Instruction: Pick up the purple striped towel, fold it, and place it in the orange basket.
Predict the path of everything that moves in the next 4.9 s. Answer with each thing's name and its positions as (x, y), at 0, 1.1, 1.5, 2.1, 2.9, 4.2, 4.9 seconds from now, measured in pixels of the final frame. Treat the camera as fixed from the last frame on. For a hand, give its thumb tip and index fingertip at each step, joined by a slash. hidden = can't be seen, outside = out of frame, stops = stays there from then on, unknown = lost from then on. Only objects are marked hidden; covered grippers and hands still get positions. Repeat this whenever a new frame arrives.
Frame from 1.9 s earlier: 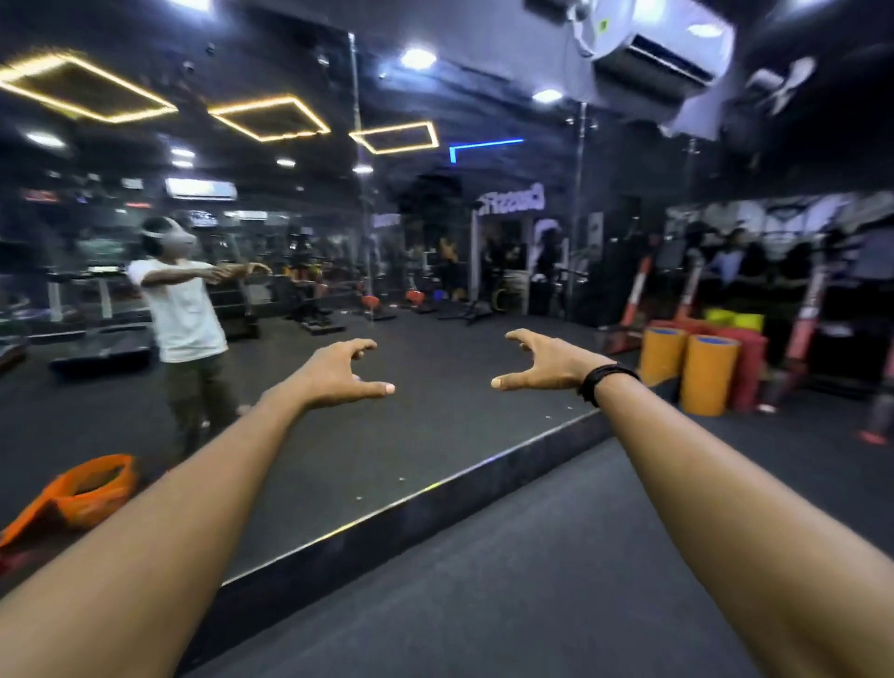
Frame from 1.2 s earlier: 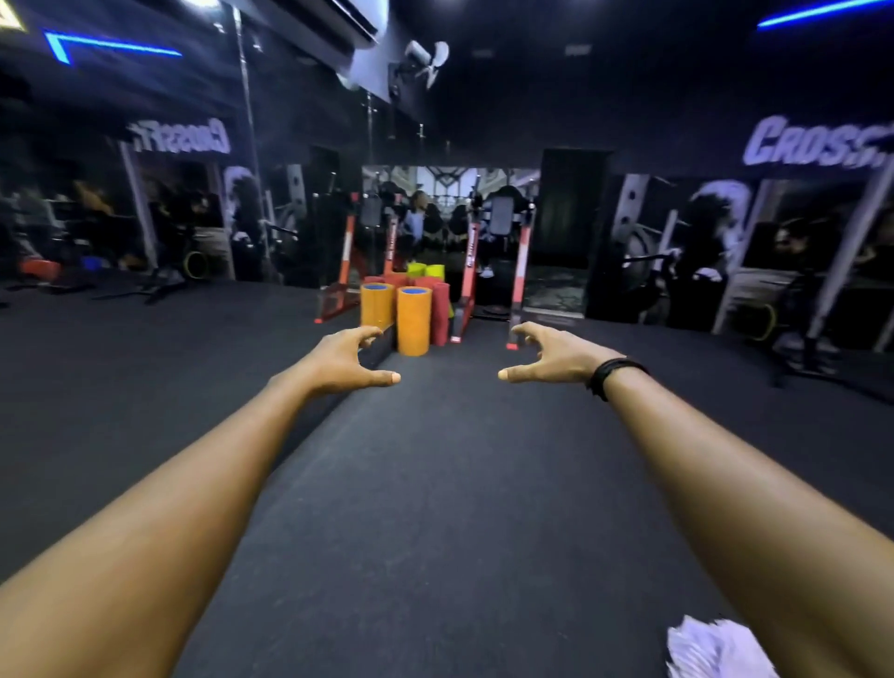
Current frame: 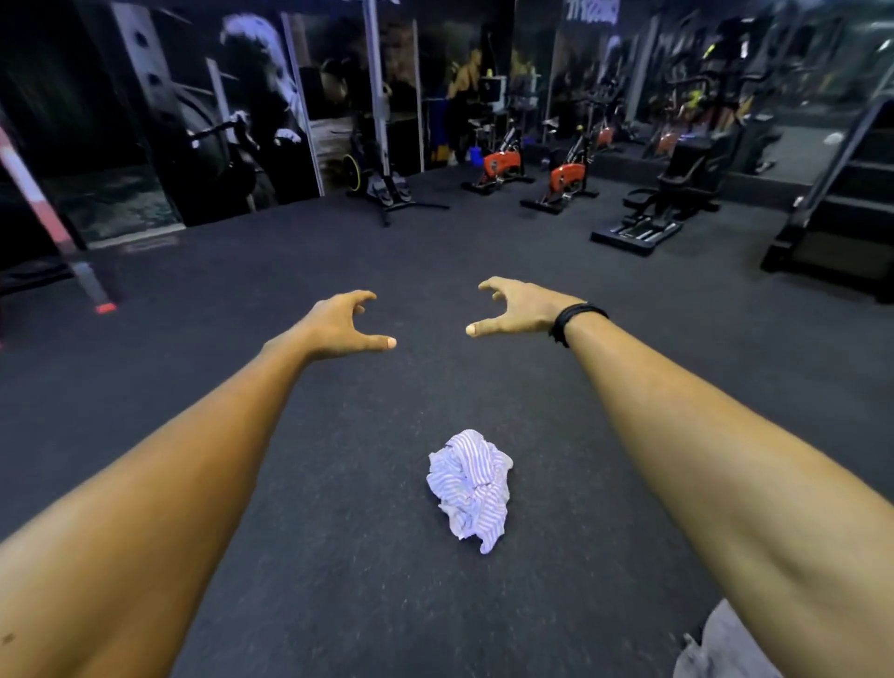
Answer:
purple striped towel: (471, 486) (471, 486) (471, 486) (470, 454) (522, 237) (672, 276) hidden
left hand: (397, 344)/(372, 297) (459, 380)/(458, 370) (459, 436)/(459, 427) (465, 440)/(465, 431) (516, 200)/(515, 181) (730, 162)/(788, 133) unknown
right hand: (466, 329)/(481, 287) (490, 386)/(503, 382) (481, 456)/(491, 455) (492, 457)/(493, 453) (536, 169)/(553, 172) (846, 124)/(892, 152) unknown

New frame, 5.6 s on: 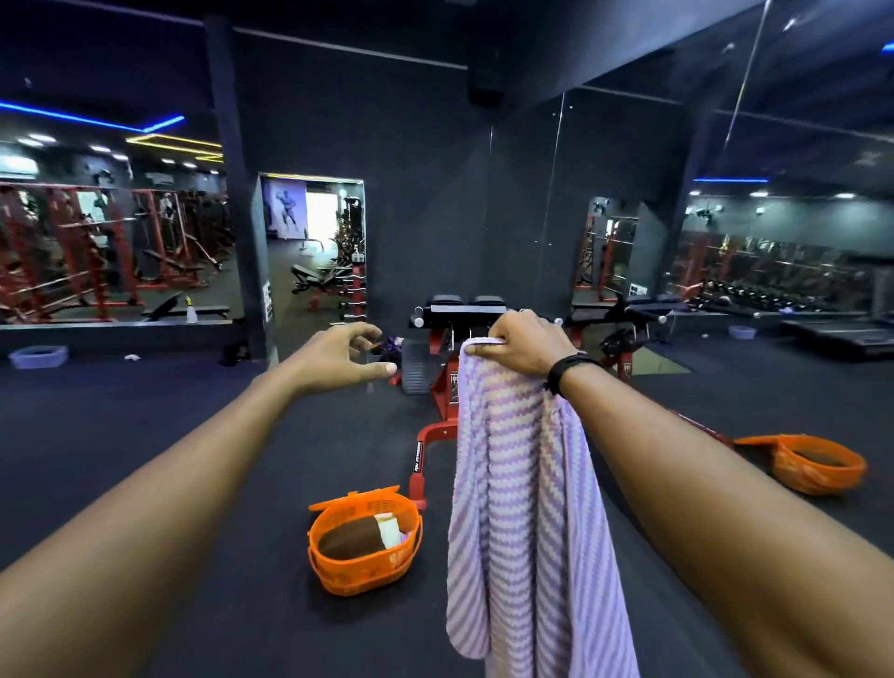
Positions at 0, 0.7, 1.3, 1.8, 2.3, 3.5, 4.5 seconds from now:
purple striped towel: (528, 510) (397, 391) (392, 327) (354, 320) (342, 307) (368, 304) (380, 301)
left hand: (396, 369)/(384, 336) (393, 321)/(385, 317) (370, 247)/(365, 250) (325, 289)/(309, 284) (351, 244)/(349, 240) (367, 248)/(366, 253) (364, 261)/(358, 267)
right hand: (463, 343)/(515, 352) (407, 269)/(438, 276) (397, 270)/(397, 264) (387, 267)/(395, 269) (355, 270)/(354, 263) (366, 246)/(375, 251) (382, 253)/(382, 247)

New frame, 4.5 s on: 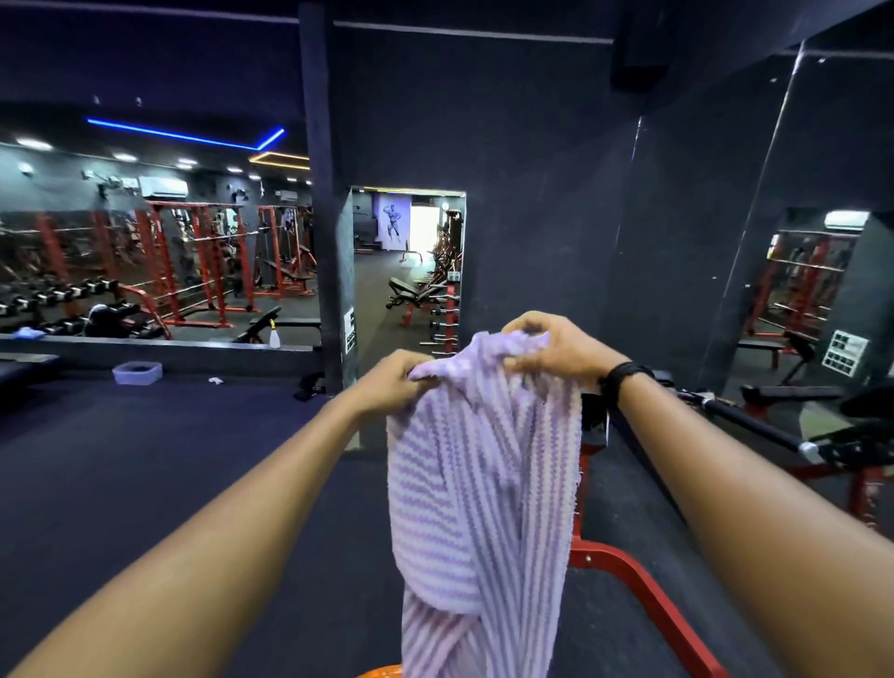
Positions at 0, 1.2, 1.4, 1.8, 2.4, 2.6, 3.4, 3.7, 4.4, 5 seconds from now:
purple striped towel: (482, 496) (472, 508) (452, 513) (458, 513) (446, 508) (440, 501) (420, 474) (438, 470) (451, 520) (455, 480)
left hand: (450, 384)/(437, 394) (461, 363)/(457, 358) (465, 361)/(465, 359) (490, 389)/(485, 368) (438, 339)/(457, 345) (425, 323)/(443, 333) (272, 305)/(288, 301) (278, 316)/(291, 323) (361, 390)/(361, 405) (364, 337)/(387, 341)
right hand: (496, 368)/(498, 347) (489, 365)/(490, 358) (466, 362)/(483, 347) (464, 366)/(479, 346) (448, 408)/(454, 377) (435, 422)/(439, 401) (547, 319)/(568, 345) (538, 317)/(563, 328) (550, 409)/(555, 406) (521, 342)/(522, 343)

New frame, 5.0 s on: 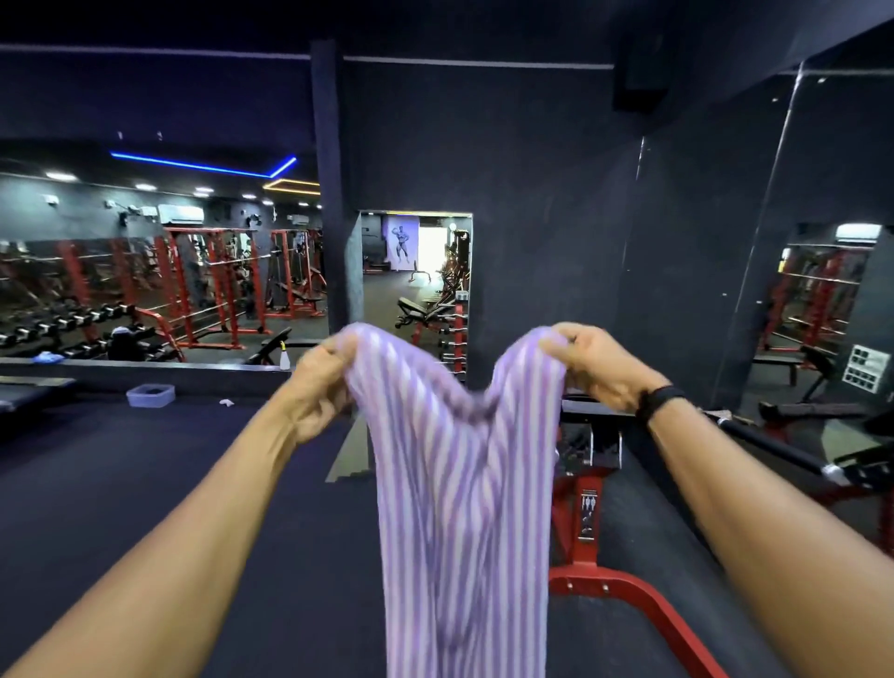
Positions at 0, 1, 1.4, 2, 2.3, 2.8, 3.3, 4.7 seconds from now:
purple striped towel: (461, 510) (433, 538) (433, 512) (443, 549) (447, 517) (417, 534) (411, 541) (423, 547)
left hand: (368, 365)/(392, 367) (368, 457)/(368, 448) (379, 474)/(369, 447) (363, 433)/(360, 439) (345, 373)/(352, 381) (327, 371)/(324, 368) (308, 383)/(309, 378) (311, 401)/(292, 390)
right hand: (526, 367)/(527, 368) (522, 446)/(520, 442) (510, 450)/(498, 434) (523, 431)/(520, 431) (542, 371)/(528, 377) (519, 379)/(519, 366) (520, 379)/(520, 375) (550, 404)/(563, 395)

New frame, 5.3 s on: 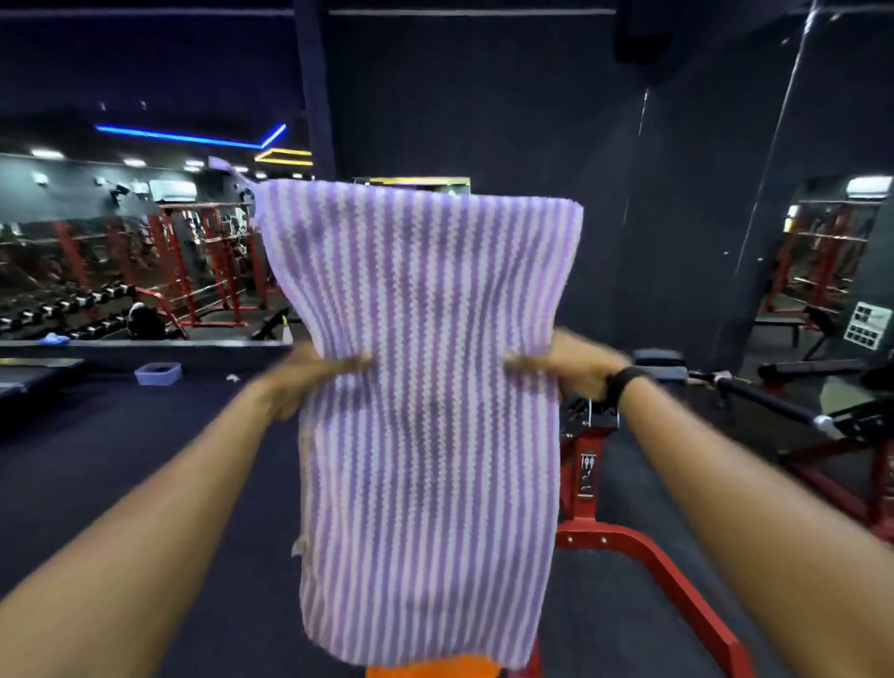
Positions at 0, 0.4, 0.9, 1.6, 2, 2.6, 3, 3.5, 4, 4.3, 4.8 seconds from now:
purple striped towel: (426, 419) (435, 517) (428, 487) (431, 443) (427, 451) (439, 501) (439, 478) (437, 407) (419, 401) (448, 405) (555, 504)
left hand: (374, 361)/(365, 340) (346, 378)/(343, 391) (336, 373)/(338, 382) (330, 373)/(301, 335) (327, 380)/(318, 370) (343, 384)/(320, 389) (434, 355)/(424, 377) (397, 313)/(405, 296) (295, 362)/(303, 362) (316, 375)/(313, 367) (367, 475)/(353, 451)
right hand: (510, 359)/(505, 343) (524, 388)/(512, 379) (521, 386)/(516, 380) (524, 364)/(538, 346) (528, 375)/(536, 364) (499, 367)/(530, 373) (408, 394)/(403, 380) (457, 423)/(454, 356) (495, 384)/(497, 382) (482, 348)/(491, 350) (521, 450)/(544, 442)

